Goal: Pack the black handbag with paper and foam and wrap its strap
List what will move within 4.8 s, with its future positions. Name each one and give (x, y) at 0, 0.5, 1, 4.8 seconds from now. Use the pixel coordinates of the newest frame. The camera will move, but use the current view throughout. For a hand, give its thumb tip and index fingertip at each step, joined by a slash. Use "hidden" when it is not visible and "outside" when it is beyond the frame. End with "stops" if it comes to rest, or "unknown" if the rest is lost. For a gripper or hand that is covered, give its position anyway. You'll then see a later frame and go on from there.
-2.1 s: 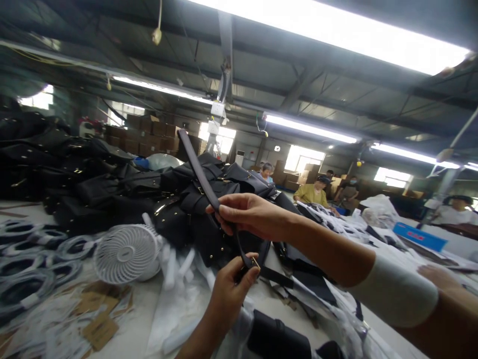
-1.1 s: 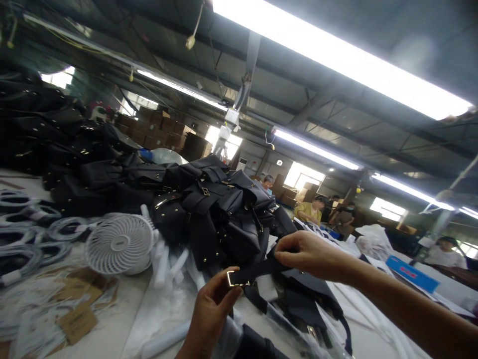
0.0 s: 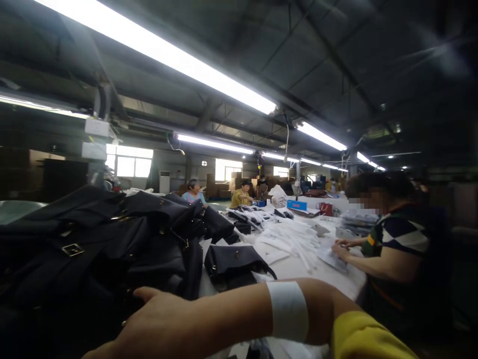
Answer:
black handbag with buckled strap: (254, 352) outside outside outside
translucent white strap sleeve: (219, 329) (226, 314) hidden (237, 350)
right hand: outside outside/(114, 350) outside/(96, 355) (197, 255)/(192, 271)

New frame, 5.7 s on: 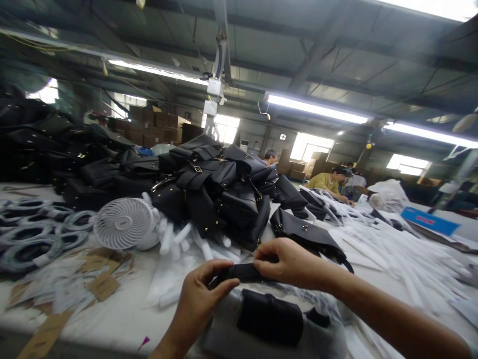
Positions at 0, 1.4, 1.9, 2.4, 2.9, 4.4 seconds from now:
black handbag with buckled strap: (269, 329) (266, 313) (270, 322) (268, 328) (264, 329) (247, 324)
translucent white strap sleeve: (306, 295) hidden hidden hidden hidden (278, 278)
left hand: (237, 279)/(232, 266) (236, 284)/(232, 266) (230, 282)/(235, 268) (171, 293)/(175, 280) unknown
right hand: (256, 266)/(252, 268) (248, 275)/(243, 268) (234, 294)/(230, 259) (240, 287)/(233, 272) (242, 282)/(236, 265) (218, 295)/(224, 292)

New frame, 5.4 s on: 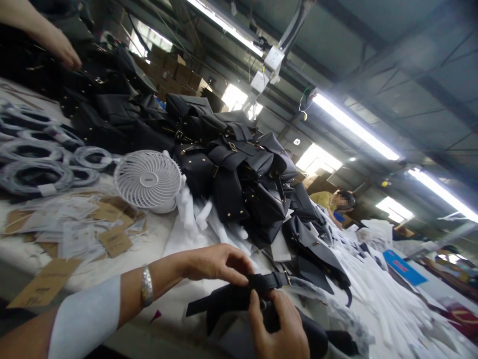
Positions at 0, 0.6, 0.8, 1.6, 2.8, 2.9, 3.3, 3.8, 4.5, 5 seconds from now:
black handbag with buckled strap: (288, 329) (287, 336) (287, 338) outside outside outside outside outside outside outside
translucent white strap sleeve: (329, 299) (333, 291) (332, 290) (350, 310) (360, 290) (363, 299) (354, 298) (372, 301) (395, 318) (410, 336)
left hand: (250, 287)/(256, 278) (253, 291)/(256, 281) (257, 291)/(256, 281) (250, 292)/(245, 280) (338, 276)/(316, 262) (337, 272)/(315, 256) (328, 247)/(301, 251) (358, 291)/(337, 280) (389, 336)/(345, 313) (413, 317)/(360, 335)
right hand: (258, 292)/(261, 292) (259, 295)/(264, 285) (258, 292)/(262, 280) (266, 304)/(262, 287) (407, 311)/(378, 298) (437, 341)/(379, 302) outside/(361, 328) outside/(370, 321) (447, 343)/(402, 333) (461, 340)/(410, 347)

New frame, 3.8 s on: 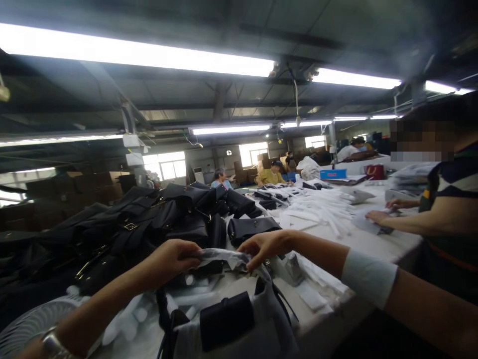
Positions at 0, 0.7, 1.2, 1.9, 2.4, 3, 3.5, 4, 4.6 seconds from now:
black handbag with buckled strap: (228, 331) (230, 327) (231, 326) (221, 335) (215, 342) (220, 343) (221, 337) (224, 329) (225, 327)
translucent white strap sleeve: (223, 257) (227, 258) (232, 261) (200, 269) (181, 280) (197, 270) (207, 264) (221, 268) (223, 262)
left hand: (204, 264)/(205, 264) (201, 281)/(201, 286) (206, 259)/(203, 292) (183, 258)/(197, 273) (174, 280)/(188, 264) (170, 281)/(187, 280) (175, 267)/(172, 288) (186, 282)/(191, 293) (199, 271)/(203, 271)
right hand: (250, 273)/(238, 266) (252, 244)/(255, 254) (252, 238)/(260, 258) (211, 275)/(202, 265) (191, 282)/(186, 276) (213, 266)/(201, 262) (239, 268)/(233, 266) (247, 254)/(252, 260) (238, 248)/(232, 260)

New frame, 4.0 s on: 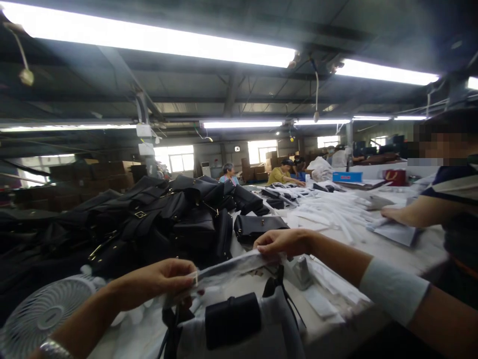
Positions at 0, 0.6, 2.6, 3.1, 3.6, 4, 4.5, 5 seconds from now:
black handbag with buckled strap: (233, 329) (235, 328) (236, 317) (232, 315) (227, 316) (223, 335) (218, 334) (218, 340)
translucent white strap sleeve: (232, 265) (233, 259) (220, 260) (219, 262) (223, 259) (200, 278) (240, 246) (238, 247)
left hand: (196, 276)/(199, 288) (209, 266)/(213, 266) (183, 283)/(187, 287) (202, 294)/(204, 287) (195, 290)/(196, 271) (192, 310)/(195, 294) (168, 325)/(172, 311) (160, 338)/(165, 335)
right hand: (260, 254)/(264, 260) (251, 246)/(243, 258) (264, 259)/(250, 251) (237, 255)/(228, 249) (242, 253)/(232, 250) (207, 278)/(197, 270) (189, 304)/(183, 296) (174, 327)/(171, 312)

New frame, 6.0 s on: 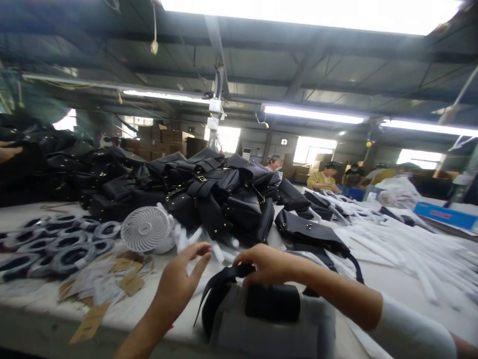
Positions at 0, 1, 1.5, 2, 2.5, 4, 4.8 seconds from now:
black handbag with buckled strap: (270, 317) (277, 310) (279, 320) (282, 333) (281, 324) (291, 322) (284, 324)
translucent white strap sleeve: (314, 259) (313, 258) (315, 264) (318, 272) (287, 277) (289, 268) (322, 274)
left hand: (213, 256)/(212, 248) (247, 276)/(242, 257) unknown
right hand: (245, 289)/(232, 268) (242, 281)/(242, 267) unknown

